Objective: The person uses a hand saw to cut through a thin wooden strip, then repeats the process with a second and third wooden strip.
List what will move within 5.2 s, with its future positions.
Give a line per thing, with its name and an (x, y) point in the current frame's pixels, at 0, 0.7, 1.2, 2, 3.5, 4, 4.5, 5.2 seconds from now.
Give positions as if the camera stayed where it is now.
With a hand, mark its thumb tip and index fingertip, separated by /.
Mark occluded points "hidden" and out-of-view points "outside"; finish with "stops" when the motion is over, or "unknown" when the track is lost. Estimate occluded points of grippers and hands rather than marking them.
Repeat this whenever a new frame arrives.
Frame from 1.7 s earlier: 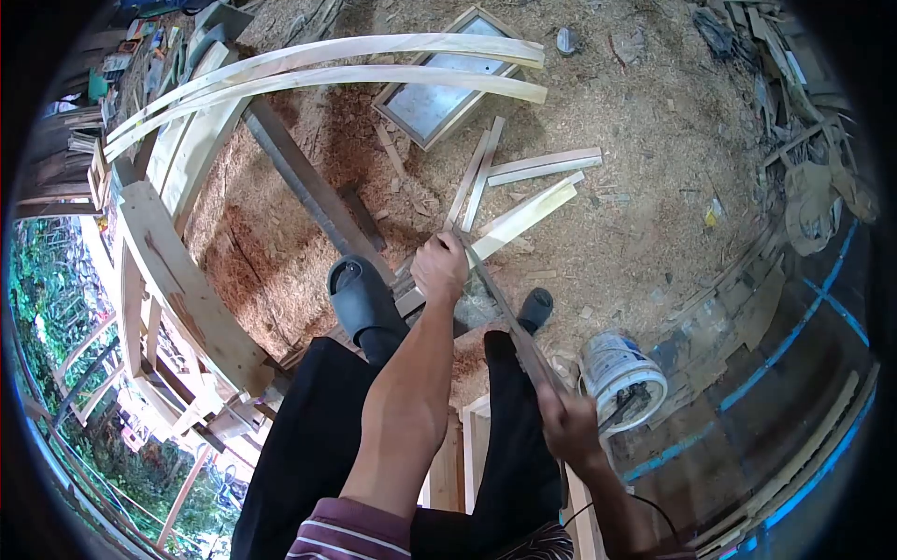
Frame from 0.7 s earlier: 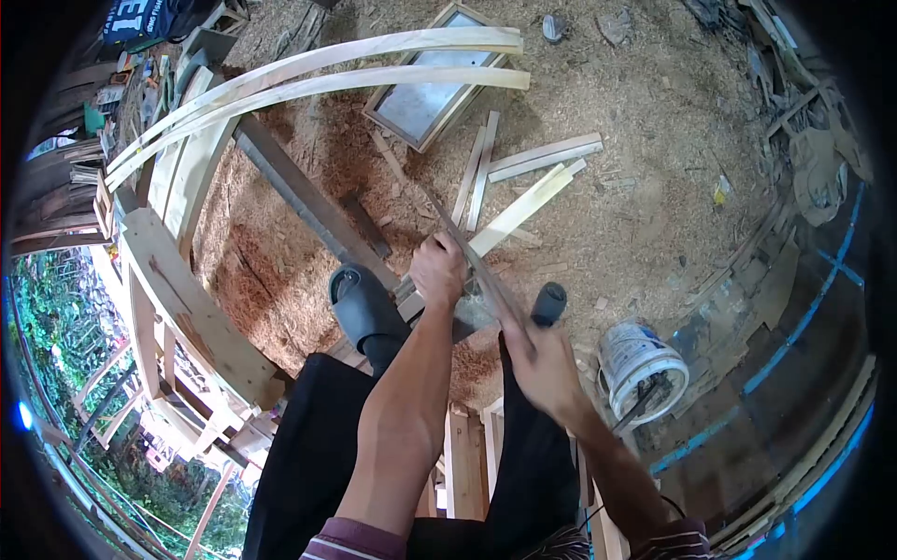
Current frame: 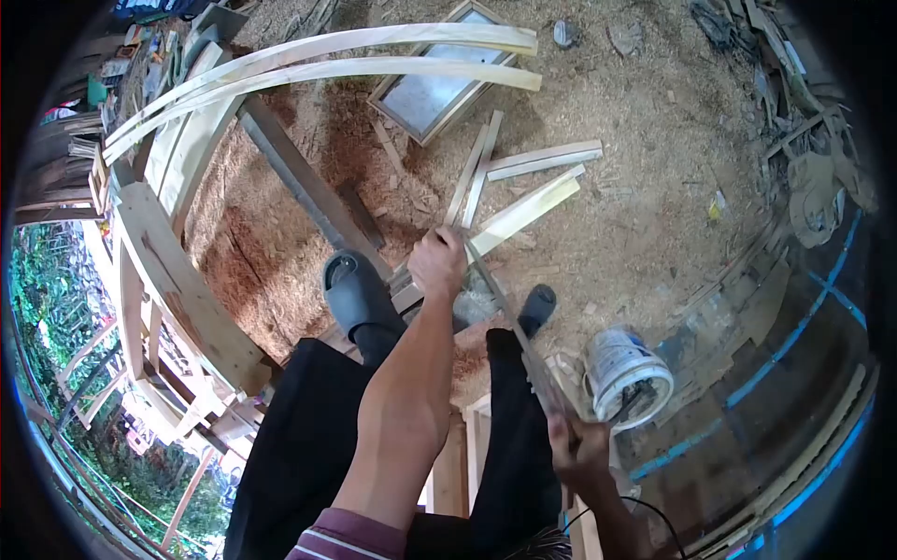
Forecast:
hand saw: (516, 330) (520, 333) (472, 254) (519, 339) (483, 272) (491, 284) (483, 271) (519, 314)
right hand: (549, 420)/(548, 431) (549, 419)/(546, 426) (492, 310)/(499, 335) (544, 419)/(539, 430) (516, 339)/(523, 347) (517, 328)/(521, 336) (509, 305)/(516, 318) (548, 367)/(550, 377)

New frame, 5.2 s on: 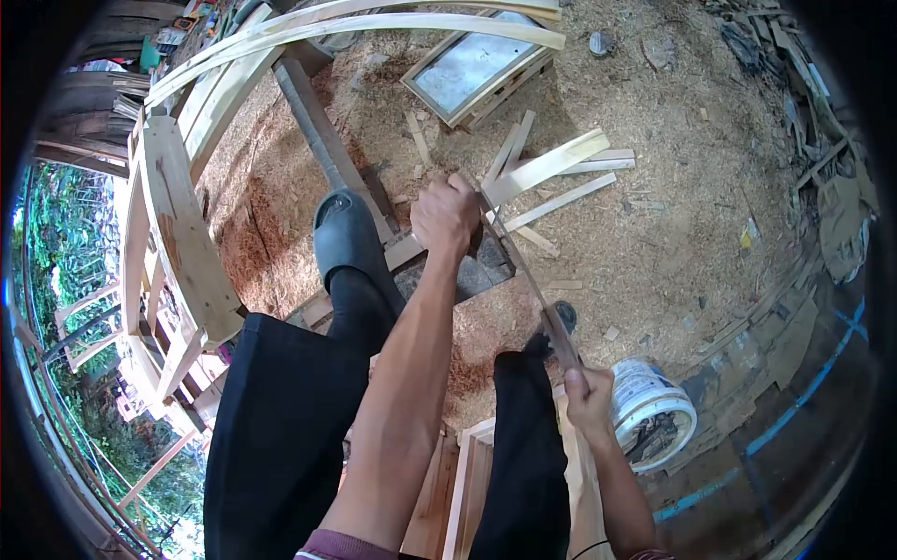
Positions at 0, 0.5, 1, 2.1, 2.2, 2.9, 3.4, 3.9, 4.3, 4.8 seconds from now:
hand saw: (533, 287) (518, 265) (502, 243) (494, 230) (511, 262) (506, 242) (526, 277) (544, 308) (512, 237) (495, 153)
right hand: (562, 357)/(564, 374) (548, 339)/(542, 337) (537, 307)/(537, 324) (536, 303)/(542, 339) (544, 343)/(545, 363) (527, 356)/(534, 376) (546, 367)/(539, 371) (583, 394)/(575, 425) (539, 275)/(548, 322) (484, 204)/(495, 206)

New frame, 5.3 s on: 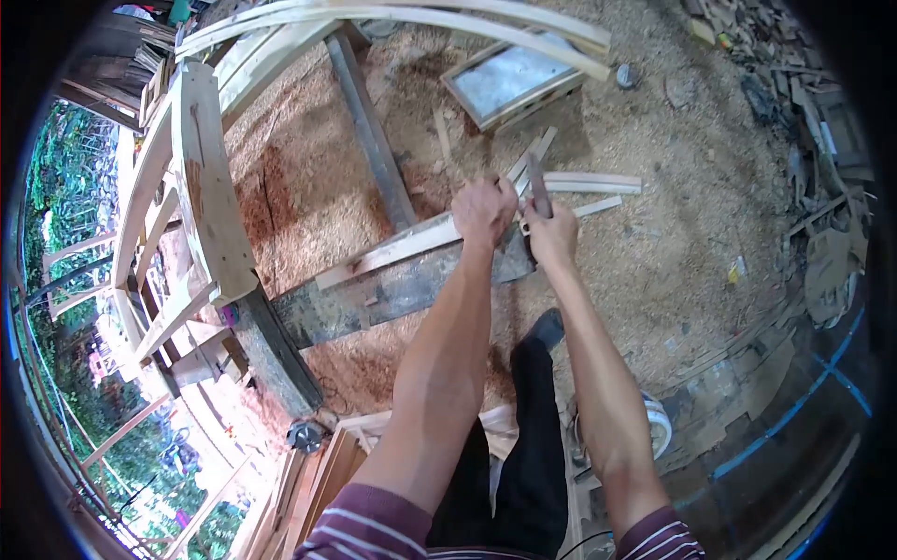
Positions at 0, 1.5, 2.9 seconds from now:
hand saw: (534, 171) (760, 347) (672, 196)
thin pale wooden strip: (421, 241) (643, 315) hidden
left hand: (503, 180)/(493, 189) (515, 245)/(507, 230) (561, 222)/(559, 224)
right hand: (523, 204)/(533, 208) (731, 365)/(732, 369) (665, 220)/(667, 227)

